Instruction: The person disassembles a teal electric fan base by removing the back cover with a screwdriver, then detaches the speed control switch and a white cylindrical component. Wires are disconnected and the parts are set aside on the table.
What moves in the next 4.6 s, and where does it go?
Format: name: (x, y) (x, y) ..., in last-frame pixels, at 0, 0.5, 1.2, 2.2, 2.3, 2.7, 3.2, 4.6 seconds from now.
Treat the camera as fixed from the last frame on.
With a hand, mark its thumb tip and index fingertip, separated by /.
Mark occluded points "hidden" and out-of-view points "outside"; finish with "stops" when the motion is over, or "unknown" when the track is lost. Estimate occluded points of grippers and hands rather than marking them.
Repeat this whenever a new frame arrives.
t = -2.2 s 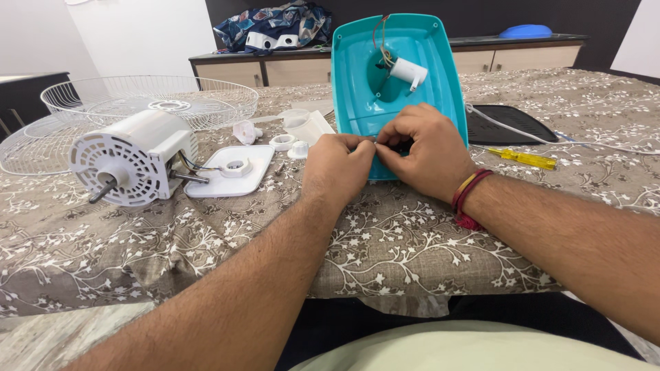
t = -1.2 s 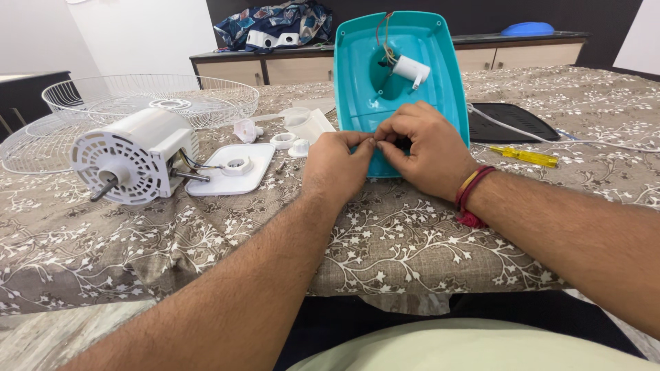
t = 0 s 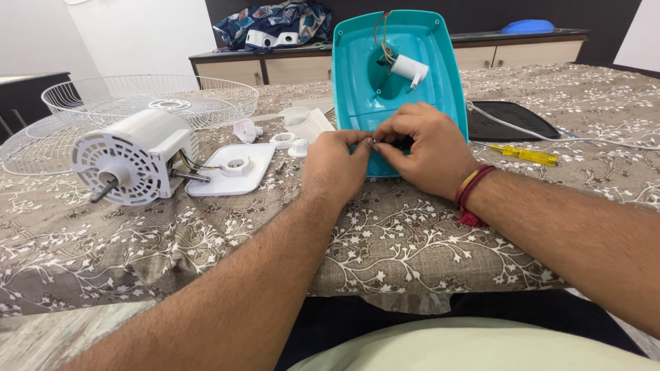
left hand: (369, 142)/(371, 140) (370, 141)/(370, 139) (370, 142)/(370, 139) (370, 141)/(371, 137) (370, 141)/(370, 138) (370, 142)/(370, 139) (371, 142)/(371, 140) (362, 142)/(362, 117)
right hand: (381, 149)/(380, 140) (381, 148)/(380, 140) (383, 148)/(382, 140) (378, 147)/(383, 139) (379, 147)/(384, 141) (381, 148)/(380, 140) (381, 149)/(380, 141) (386, 129)/(384, 127)

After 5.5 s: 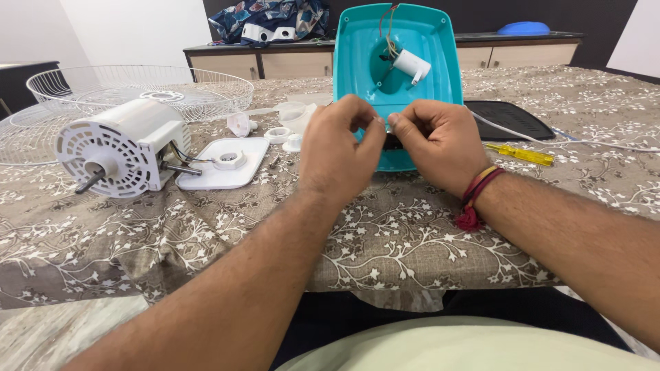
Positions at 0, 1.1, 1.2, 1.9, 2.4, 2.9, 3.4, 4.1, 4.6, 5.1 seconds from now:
teal fan base: (398, 87) (398, 87) (398, 87) (407, 84) stops
black speed switch with white buttons: (395, 142) (395, 142) (395, 142) (410, 135) stops
left hand: (381, 121)/(373, 120) (279, 131)/(280, 123) (317, 120)/(317, 117) (359, 141)/(347, 151) (361, 142)/(351, 147) (361, 144)/(349, 150) (358, 138)/(349, 141) (360, 140)/(349, 145) stops
right hand: (393, 120)/(399, 135) (410, 111)/(411, 115) (417, 109)/(415, 110) (402, 151)/(400, 130) (406, 153)/(394, 131) (415, 148)/(397, 125) (469, 115)/(459, 96) (439, 146)/(432, 125) (441, 140)/(435, 120) (404, 157)/(395, 130)

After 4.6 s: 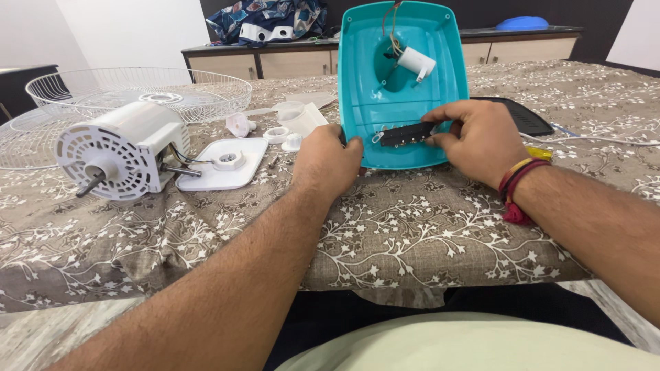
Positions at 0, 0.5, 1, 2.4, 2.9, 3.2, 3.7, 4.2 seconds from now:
black speed switch with white buttons: (406, 134) (403, 138) (407, 137) (407, 140) (404, 151) (408, 147) (406, 137) (413, 126)
left hand: (356, 141)/(346, 148) (357, 142)/(346, 150) (359, 144)/(345, 150) (356, 146)/(341, 149) (356, 145)/(343, 150) (358, 144)/(345, 150) (358, 137)/(333, 122) (357, 147)/(342, 128)
right hand: (435, 141)/(428, 121) (398, 159)/(389, 132) (400, 153)/(390, 128) (403, 156)/(400, 132) (402, 169)/(407, 156) (405, 167)/(402, 127) (395, 162)/(395, 123) (403, 144)/(403, 118)

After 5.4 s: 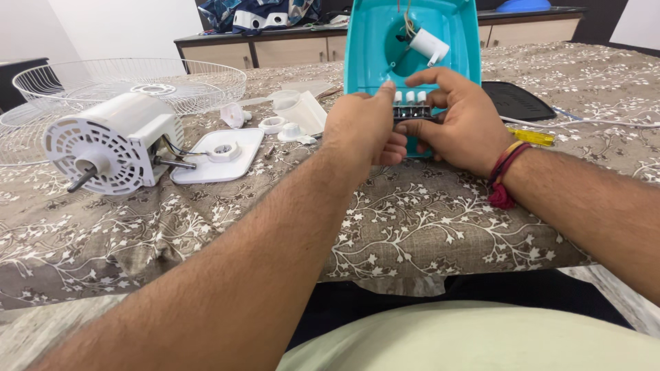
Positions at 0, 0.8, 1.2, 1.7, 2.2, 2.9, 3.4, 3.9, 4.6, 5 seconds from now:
black speed switch with white buttons: (407, 109) (407, 112) (406, 113) (409, 115) (398, 113) (395, 111) (381, 120) (301, 110) (299, 119) (326, 139)
left hand: (387, 87)/(390, 111) (386, 99)/(389, 107) (385, 96)/(393, 112) (399, 100)/(390, 112) (383, 78)/(382, 113) (390, 129)/(385, 100) (385, 144)/(371, 107) (306, 130)/(294, 102) (304, 128)/(281, 133) (327, 152)/(296, 126)
right hand: (407, 129)/(407, 89) (425, 93)/(409, 84) (420, 98)/(404, 89) (420, 100)/(401, 97) (407, 131)/(397, 96) (409, 124)/(410, 100) (399, 134)/(397, 103) (407, 119)/(406, 106) (414, 123)/(410, 117) (407, 128)/(412, 122)

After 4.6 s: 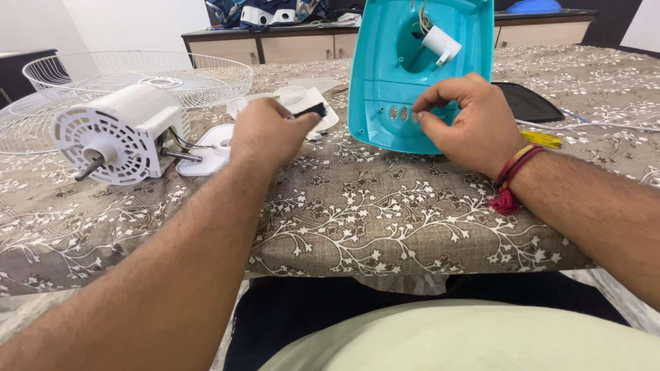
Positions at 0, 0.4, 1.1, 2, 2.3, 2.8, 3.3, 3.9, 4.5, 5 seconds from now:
yellow screwdriver: (533, 137) (533, 137) hidden hidden hidden hidden (507, 131) (461, 103) (447, 129) (458, 101)
teal fan base: (422, 67) (422, 67) (411, 67) (419, 65) (406, 77) (415, 81) (413, 76) (404, 71) (422, 67) (426, 70)
black speed switch with white buttons: (308, 112) (334, 133) hidden hidden hidden hidden hidden hidden (315, 142) (315, 142)
left hand: (313, 121)/(289, 126) (335, 146)/(305, 119) (367, 114)/(349, 96) (370, 100)/(331, 88) (327, 61)/(303, 42) (352, 127)/(315, 74) (329, 75)/(340, 97) (311, 61)/(326, 88) (400, 113)/(392, 110) (411, 102)/(391, 88)
right hand: (425, 118)/(421, 112) (417, 123)/(423, 118) (474, 72)/(518, 54) (452, 95)/(474, 80) (469, 84)/(508, 43) (463, 100)/(471, 83) (509, 142)/(520, 129) (468, 112)/(460, 105) (447, 128)/(438, 120) (461, 110)/(453, 101)

